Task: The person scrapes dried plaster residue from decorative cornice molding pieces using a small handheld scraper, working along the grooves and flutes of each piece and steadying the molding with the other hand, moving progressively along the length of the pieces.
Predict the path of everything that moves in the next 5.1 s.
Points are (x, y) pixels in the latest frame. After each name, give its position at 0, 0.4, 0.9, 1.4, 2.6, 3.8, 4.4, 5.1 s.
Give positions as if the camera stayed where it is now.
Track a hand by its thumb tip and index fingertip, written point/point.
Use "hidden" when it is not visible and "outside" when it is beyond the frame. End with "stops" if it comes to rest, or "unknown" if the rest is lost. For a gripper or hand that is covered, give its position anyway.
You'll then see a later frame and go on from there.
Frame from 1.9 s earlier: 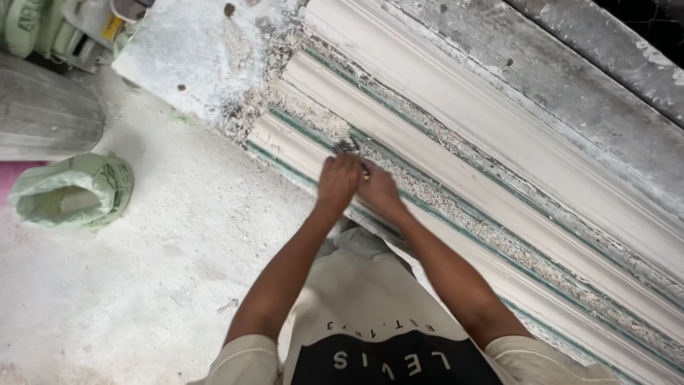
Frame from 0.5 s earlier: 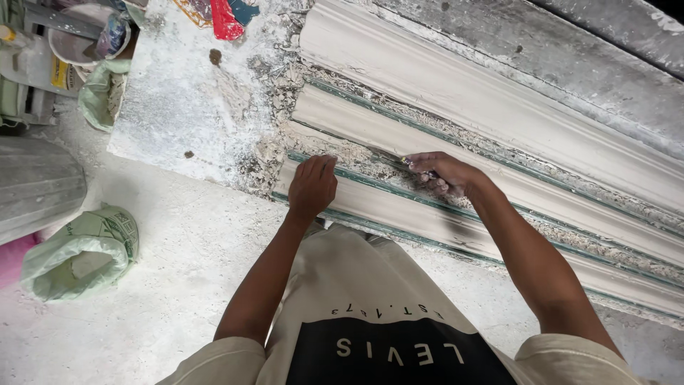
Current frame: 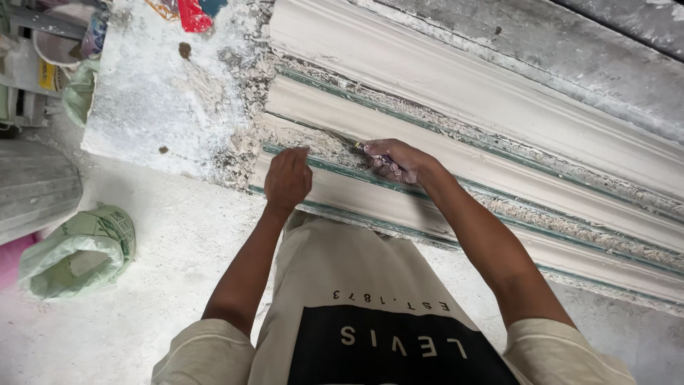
small metal scraper with purple and yellow handle: (359, 147) (353, 159) (351, 163) (350, 162) (336, 156) (249, 137) (314, 123) (275, 90)
left hand: (306, 165)/(308, 149) (298, 161)/(295, 144) (297, 159)/(293, 142) (302, 162)/(297, 146) (308, 163)/(307, 158) (251, 139)/(242, 121) (313, 142)/(304, 118) (279, 109)/(266, 95)
right hand: (367, 150)/(364, 155) (368, 171)/(362, 153) (362, 176)/(361, 159) (351, 170)/(350, 152) (345, 174)/(352, 151) (387, 173)/(391, 156) (406, 132)/(415, 114) (406, 132)/(411, 115)

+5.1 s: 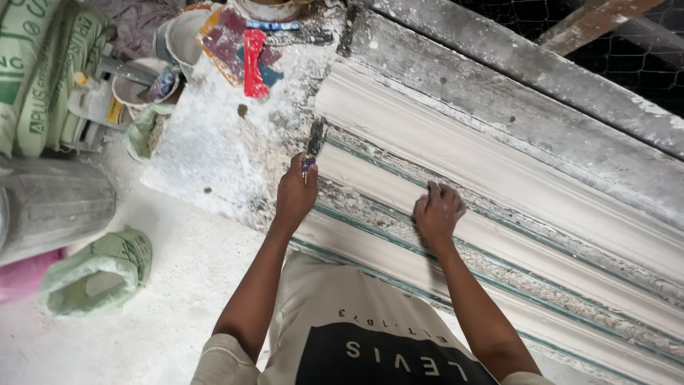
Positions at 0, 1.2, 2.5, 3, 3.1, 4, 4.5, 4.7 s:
small metal scraper with purple and yellow handle: (312, 151) (314, 130) (319, 123) (311, 122) (314, 127) (291, 127) (301, 132) (315, 124)
left hand: (313, 167)/(303, 154) (309, 148)/(307, 144) (315, 137)/(314, 135) (305, 136)/(303, 131) (306, 145)/(303, 134) (288, 140)/(287, 135) (296, 151)/(292, 139) (307, 146)/(302, 132)
right hand: (424, 198)/(430, 183) (354, 153)/(361, 129) (352, 153)/(358, 129) (354, 152)/(358, 128) (353, 152)/(358, 127) (334, 125)/(337, 106) (333, 104)/(337, 105) (340, 110)/(342, 110)

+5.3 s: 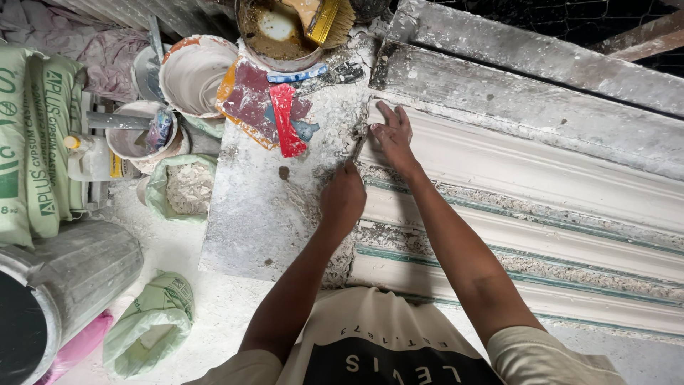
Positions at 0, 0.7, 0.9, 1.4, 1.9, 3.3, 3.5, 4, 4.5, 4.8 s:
small metal scraper with purple and yellow handle: (356, 152) (353, 150) (357, 147) (356, 146) (358, 143) (362, 124) (368, 121) (348, 108) (268, 182) (217, 193)
left hand: (355, 178)/(349, 168) (344, 173)/(340, 164) (356, 166)/(353, 164) (345, 169)/(341, 160) (350, 160)/(346, 156) (357, 139)/(355, 144) (369, 137)/(361, 144) (338, 113)/(333, 117) (280, 202)/(280, 187) (234, 194)/(234, 189)
right hand: (371, 128)/(366, 132) (372, 131)/(372, 131) (373, 131)/(373, 132) (376, 125)/(379, 107) (377, 120)/(380, 115) (384, 130)/(382, 127) (382, 132)/(380, 124) (381, 128)/(380, 121) (364, 191)/(360, 176) (358, 205)/(353, 194)

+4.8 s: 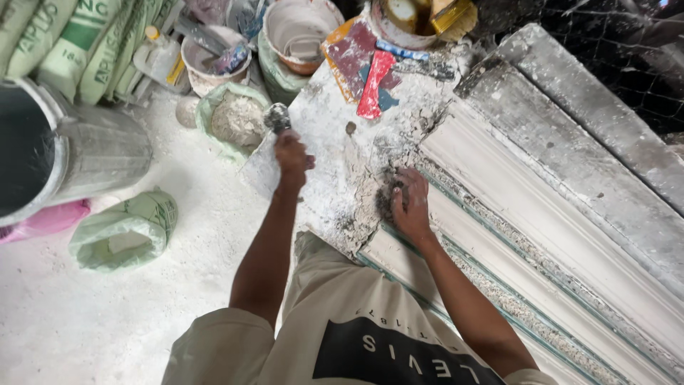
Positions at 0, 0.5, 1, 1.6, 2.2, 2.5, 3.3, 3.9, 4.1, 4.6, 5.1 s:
small metal scraper with purple and yellow handle: (281, 125) (268, 138) (412, 164) (492, 168) (474, 135) (490, 150) (452, 147) (492, 151) (484, 141) (479, 137) (506, 161)
left hand: (293, 133)/(297, 129) (277, 159)/(265, 140) (406, 184)/(401, 171) (479, 165)/(485, 144) (453, 134)/(453, 132) (471, 148)/(469, 145) (455, 163)/(450, 163) (477, 149)/(483, 141) (468, 136)/(478, 129) (461, 109)/(481, 123) (494, 137)/(508, 150)
right hand: (398, 192)/(398, 180) (406, 208)/(404, 197) (426, 236)/(426, 228) (495, 185)/(497, 167) (482, 148)/(479, 135) (496, 159)/(492, 147) (456, 209)/(463, 193) (559, 296)/(577, 299) (563, 298)/(577, 297) (554, 293)/(571, 287) (551, 292)/(569, 286)

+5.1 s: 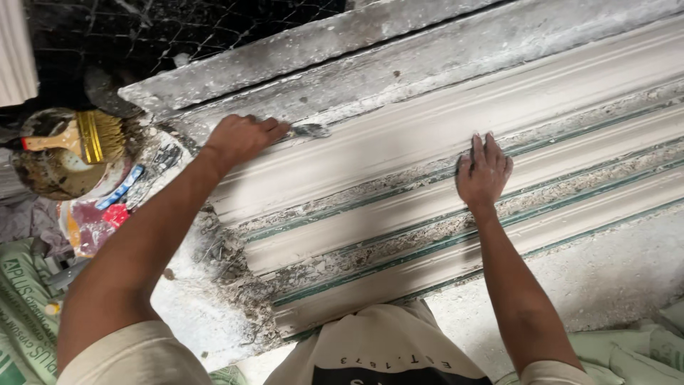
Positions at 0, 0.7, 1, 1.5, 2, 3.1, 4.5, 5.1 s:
small metal scraper with purple and yellow handle: (299, 130) (363, 106) (361, 103) (367, 101) (401, 83) (491, 64) (547, 47) (606, 29)
left hand: (264, 131)/(290, 122) (336, 101)/(349, 98) (335, 100)/(347, 93) (338, 105)/(351, 90) (374, 82)/(384, 75) (471, 63)/(478, 55) (518, 55)/(533, 40) (583, 27)/(598, 15)
right hand: (468, 158)/(477, 135) (456, 160)/(469, 137) (450, 166)/(464, 140) (552, 120)/(565, 98) (552, 121)/(564, 96) (548, 124)/(563, 98) outside outside

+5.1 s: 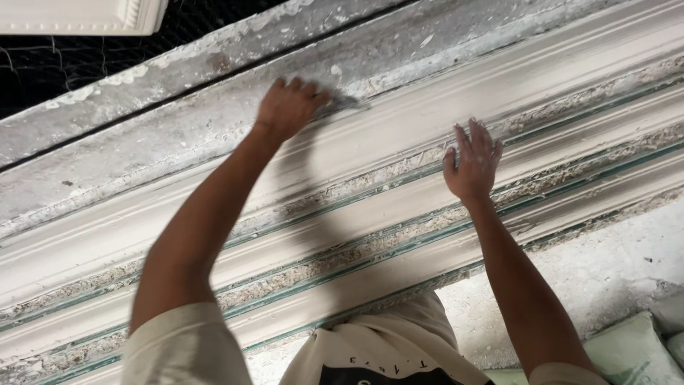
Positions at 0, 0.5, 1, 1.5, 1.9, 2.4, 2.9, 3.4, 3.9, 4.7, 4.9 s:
small metal scraper with purple and yellow handle: (340, 103) (367, 81) (411, 74) (456, 58) (428, 62) (453, 52) (490, 38) (493, 40) (515, 33) (585, 10) (586, 9)
left hand: (310, 104)/(328, 90) (344, 74)/(356, 66) (379, 82)/(393, 63) (427, 64)/(443, 46) (405, 62)/(417, 49) (437, 50)/(448, 34) (471, 46)/(486, 27) (476, 46)/(485, 29) (489, 37)/(502, 27) (560, 18)/(562, 8) (565, 13)/(567, 4)
right hand: (451, 151)/(458, 126) (431, 160)/(443, 130) (560, 102)/(575, 73) (561, 104)/(573, 77) (554, 102)/(571, 75) (598, 99)/(610, 70) (678, 56)/outside outside outside stops

